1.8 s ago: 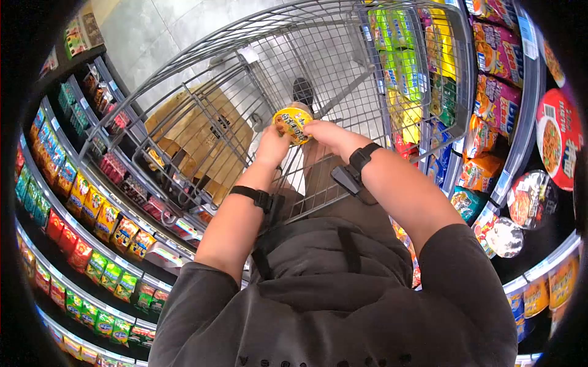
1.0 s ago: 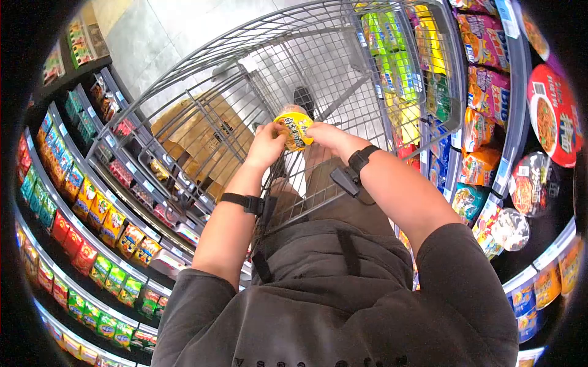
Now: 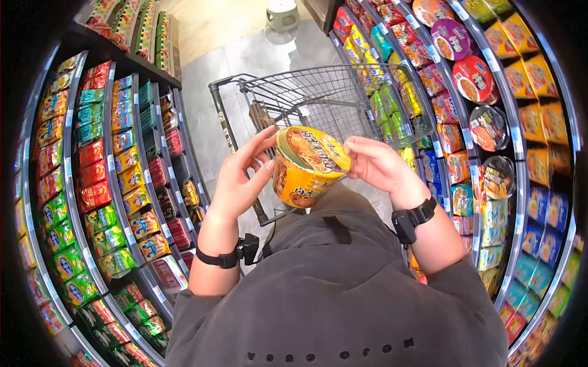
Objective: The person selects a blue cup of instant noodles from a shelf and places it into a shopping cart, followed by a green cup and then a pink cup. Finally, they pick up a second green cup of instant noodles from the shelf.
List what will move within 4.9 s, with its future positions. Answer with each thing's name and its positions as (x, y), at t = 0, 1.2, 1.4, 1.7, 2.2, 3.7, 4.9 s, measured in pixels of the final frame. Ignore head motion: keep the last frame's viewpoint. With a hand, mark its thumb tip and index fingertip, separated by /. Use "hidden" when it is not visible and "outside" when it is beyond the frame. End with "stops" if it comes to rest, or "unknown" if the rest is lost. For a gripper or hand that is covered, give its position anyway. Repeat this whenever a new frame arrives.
yellow instant noodle cup: (309, 165) (406, 221) (462, 232) (504, 242) (531, 240) (556, 173) (558, 176)
left hand: (272, 164)/(270, 127) (396, 264)/(374, 139) (449, 269)/(449, 162) (488, 269)/(510, 195) (510, 253)/(535, 221) (542, 178)/(553, 153) (545, 175)/(560, 159)
right hand: (352, 142)/(349, 152) (462, 265)/(448, 217) (472, 278)/(470, 235) (491, 284)/(500, 246) (513, 282)/(525, 251) (551, 217)/(557, 195) (534, 273)/(541, 249)

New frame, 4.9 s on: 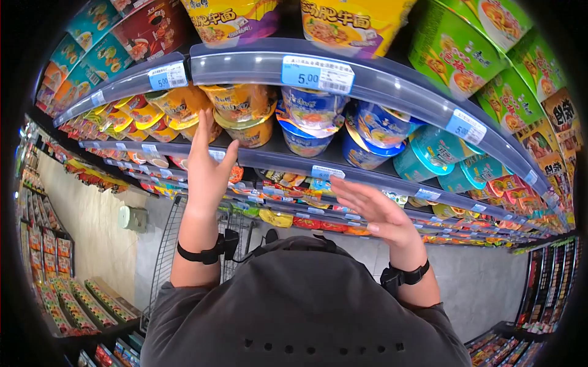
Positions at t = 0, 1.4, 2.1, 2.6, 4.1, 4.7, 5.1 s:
wire shopping cart: (188, 243) (197, 272) (200, 281) (214, 290) (278, 316) (283, 317) (289, 319)
left hand: (231, 142)/(201, 108) (225, 316)/(219, 310) (230, 316)/(225, 305) (247, 327)/(243, 318) (308, 329)/(304, 321) (307, 328)/(303, 320) (307, 326)/(299, 318)
right hand: (370, 229)/(345, 182) (335, 319)/(317, 305) unknown

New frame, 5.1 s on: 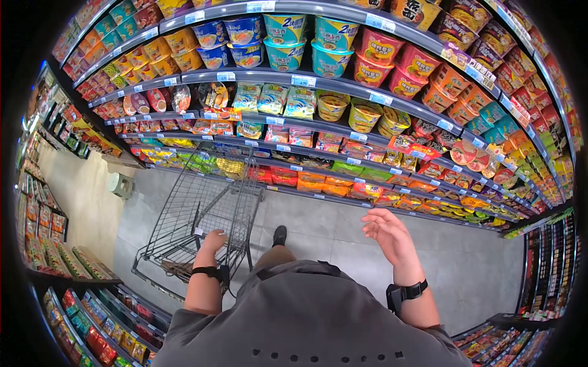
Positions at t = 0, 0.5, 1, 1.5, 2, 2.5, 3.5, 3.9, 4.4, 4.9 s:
teal and yellow instant noodle cup: (285, 29) (285, 29) (285, 29) (283, 32) (284, 32) (284, 43) (251, 144) (200, 204) (175, 252) (178, 242)
left hand: (226, 238)/(222, 232) (245, 142)/(246, 137) (255, 51)/(255, 37) (267, 44)/(264, 28) (268, 47)/(263, 29) (271, 65)/(259, 48) (246, 174)/(233, 154) (202, 239)/(187, 221) (183, 285)/(168, 269) (182, 270)/(173, 259)
right hand: (383, 223)/(370, 212) (349, 132)/(339, 126) (312, 68)/(305, 51) (297, 47)/(291, 29) (312, 47)/(303, 33) (331, 58)/(318, 43) (298, 147)/(274, 134) (244, 203)/(221, 185) (207, 241)/(191, 229) (204, 228)/(194, 222)

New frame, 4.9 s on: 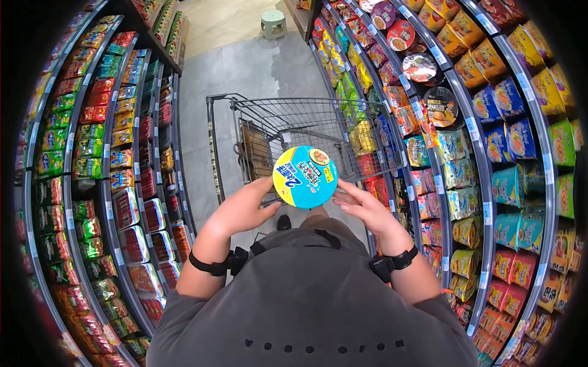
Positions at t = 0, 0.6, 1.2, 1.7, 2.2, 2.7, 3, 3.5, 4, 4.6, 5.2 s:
teal and yellow instant noodle cup: (305, 177) (304, 159) (299, 183) stops
left hand: (279, 206)/(282, 183) (288, 156)/(288, 160) (293, 178)/(284, 181) (297, 182)/(289, 185) (294, 180)/(289, 183) (283, 155)/(280, 150) (237, 162)/(237, 151) (261, 176)/(264, 162) (323, 193)/(330, 177) (375, 259)/(385, 246) (415, 272)/(426, 258)
right hand: (342, 207)/(335, 181) (338, 158)/(326, 155) (311, 179)/(309, 182) (312, 175)/(311, 180) (313, 175)/(311, 178) (331, 165)/(327, 168) (356, 177)/(349, 177) (373, 235)/(371, 228) (387, 280)/(389, 273) (388, 337)/(391, 332) (410, 345)/(412, 341)

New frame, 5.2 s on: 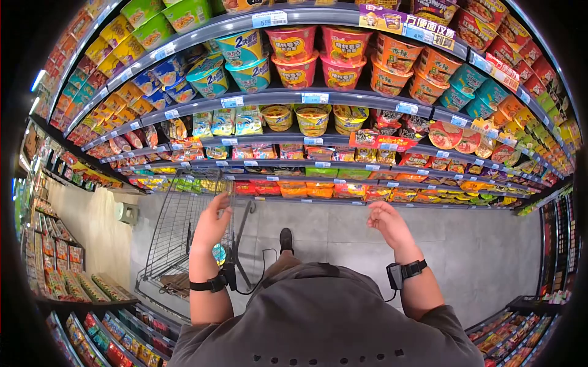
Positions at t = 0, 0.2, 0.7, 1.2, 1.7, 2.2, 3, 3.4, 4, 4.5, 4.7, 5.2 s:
teal and yellow instant noodle cup: (243, 48) (243, 48) (243, 48) (241, 55) (237, 57) (232, 68) (230, 152) (164, 225) (129, 282) (147, 278) (154, 273) (184, 264)
left hand: (230, 210)/(226, 194) (224, 180)/(221, 164) (206, 91)/(205, 72) (218, 64)/(215, 47) (220, 71)/(213, 50) (215, 96)/(204, 75) (219, 202)/(202, 168) (164, 273)/(146, 247) (143, 320)/(122, 302) (155, 306)/(136, 288) (158, 300)/(143, 282) (181, 274)/(180, 270)
right hand: (375, 213)/(370, 208) (362, 191)/(354, 181) (292, 109)/(280, 90) (255, 67)/(247, 48) (256, 67)/(246, 53) (273, 88)/(256, 78) (288, 161)/(267, 159) (208, 220)/(196, 223) (150, 274)/(143, 269) (160, 272)/(156, 260) (161, 263)/(163, 257) (183, 255)/(189, 255)

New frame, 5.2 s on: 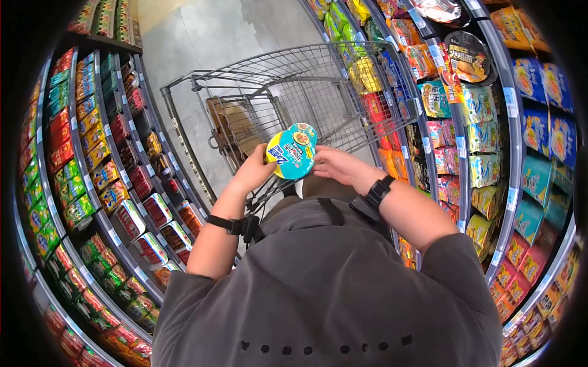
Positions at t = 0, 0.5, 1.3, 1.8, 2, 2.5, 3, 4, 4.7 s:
teal and yellow instant noodle cup: (290, 155) (299, 145) (299, 138) (299, 138) (299, 138) (299, 138) (299, 138) (299, 138) hidden
left hand: (276, 163)/(270, 145) (290, 147)/(279, 143) (288, 144)/(277, 139) (275, 139)/(265, 122) (247, 148)/(238, 129) (228, 189)/(223, 169) (270, 191)/(273, 171) (440, 253)/(453, 244) (493, 263)/(504, 259)
right hand: (311, 158)/(306, 148) (309, 146)/(309, 144) (313, 138)/(308, 132) (334, 133)/(328, 133) (340, 139)/(333, 137) (378, 191)/(370, 184) (400, 233)/(396, 224) (436, 302)/(438, 294) (470, 300)/(474, 292)

